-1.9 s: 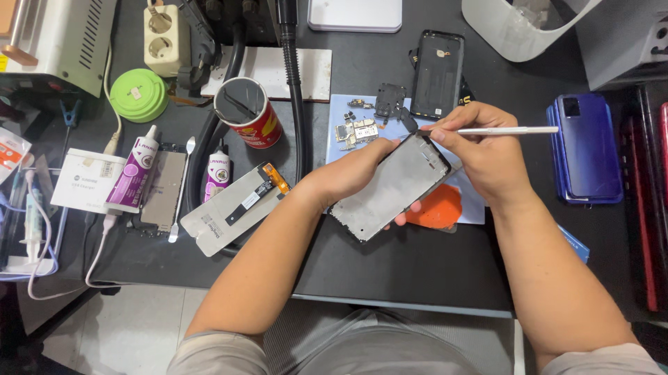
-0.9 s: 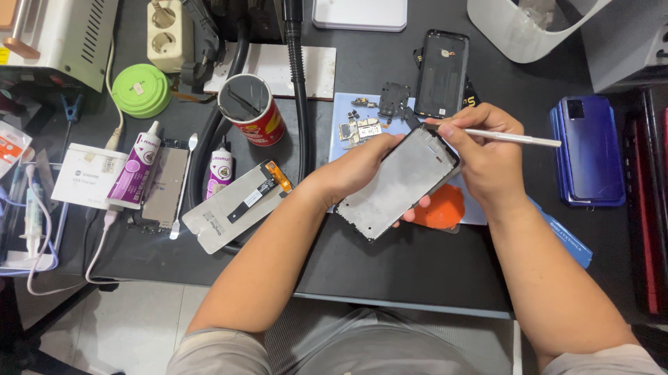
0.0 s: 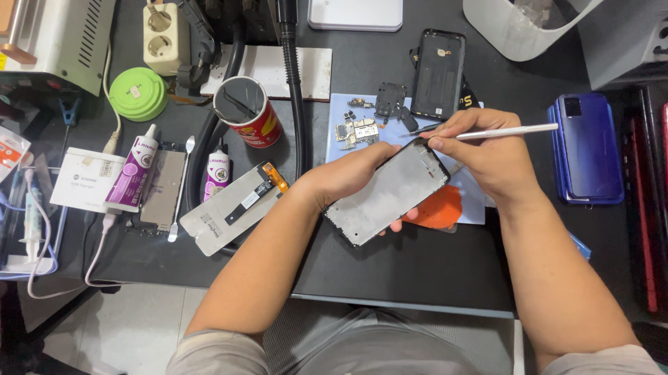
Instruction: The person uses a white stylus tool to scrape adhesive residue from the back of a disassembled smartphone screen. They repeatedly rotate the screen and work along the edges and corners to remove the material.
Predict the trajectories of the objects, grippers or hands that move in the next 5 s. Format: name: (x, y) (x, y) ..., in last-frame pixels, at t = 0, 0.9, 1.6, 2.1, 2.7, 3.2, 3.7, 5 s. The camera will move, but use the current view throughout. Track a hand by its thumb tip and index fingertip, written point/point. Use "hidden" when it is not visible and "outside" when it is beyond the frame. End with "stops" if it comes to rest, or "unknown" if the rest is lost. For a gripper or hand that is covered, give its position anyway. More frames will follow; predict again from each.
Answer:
grey phone screen frame with black edges: (387, 192) (388, 192) (381, 198) (376, 193) (400, 134) (351, 120) (349, 113) (345, 116)
white stylus scraping tool: (491, 133) (490, 134) (473, 168) (457, 166) (516, 140) (453, 167) (455, 165) (455, 178)
left hand: (395, 150)/(421, 188) (396, 149)/(422, 189) (396, 156)/(419, 195) (393, 149)/(414, 192) (321, 65)/(405, 106) (326, 97)/(372, 86) (337, 102)/(364, 76) (307, 74)/(369, 78)
right hand: (436, 144)/(447, 139) (435, 141)/(444, 138) (422, 149)/(456, 143) (421, 141)/(444, 155) (458, 105)/(497, 108) (402, 139)/(436, 142) (403, 154)/(437, 143) (409, 149)/(436, 146)

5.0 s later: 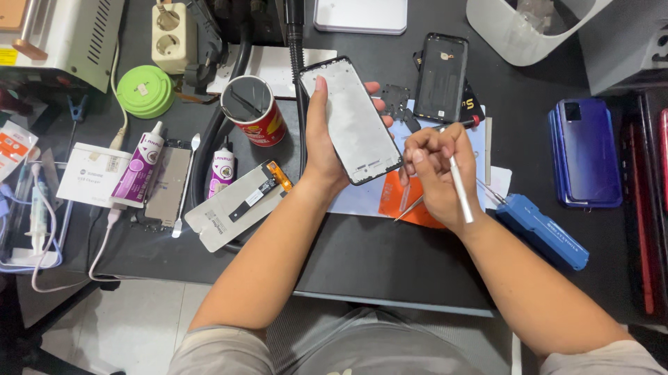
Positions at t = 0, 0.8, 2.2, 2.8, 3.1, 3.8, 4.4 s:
grey phone screen frame with black edges: (351, 120) (372, 158) (358, 121) (364, 139) (367, 131) (361, 119) (396, 111)
white stylus scraping tool: (457, 182) (399, 236) (425, 189) (405, 207) (412, 205) (451, 177) (457, 173)
left hand: (315, 79)/(374, 84) (393, 114)/(398, 154) (344, 74)/(386, 105) (372, 91)/(393, 121) (359, 80)/(400, 107) (337, 82)/(385, 84) (259, 114)/(214, 89)
right hand: (413, 153)/(439, 150) (386, 232)/(389, 227) (395, 184)/(407, 171) (387, 213)/(379, 199) (393, 201)/(392, 192) (442, 150)/(423, 137) (425, 145)/(408, 141)

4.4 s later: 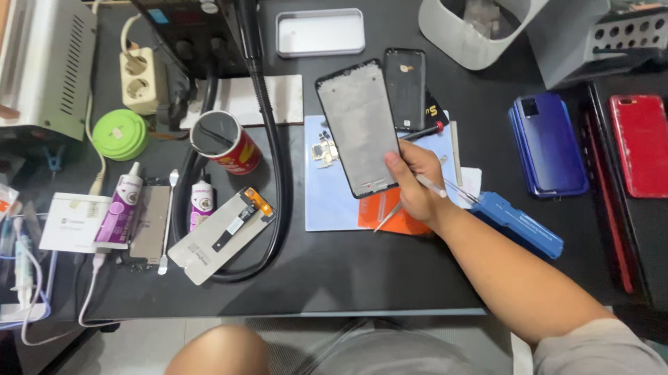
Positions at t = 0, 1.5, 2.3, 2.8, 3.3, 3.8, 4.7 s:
grey phone screen frame with black edges: (360, 128) (317, 142) (313, 143) stops
white stylus scraping tool: (424, 181) (445, 174) (407, 197) (407, 198) (406, 196) (408, 198) (401, 196)
left hand: (226, 146)/(182, 127) (253, 126)/(311, 99) (249, 129)/(304, 100) stops
right hand: (390, 157)/(375, 155) (438, 143)/(418, 149) (375, 172)/(382, 172) (374, 174)/(381, 172) (374, 173)/(380, 171) (374, 174)/(380, 172) (372, 172)/(374, 170)

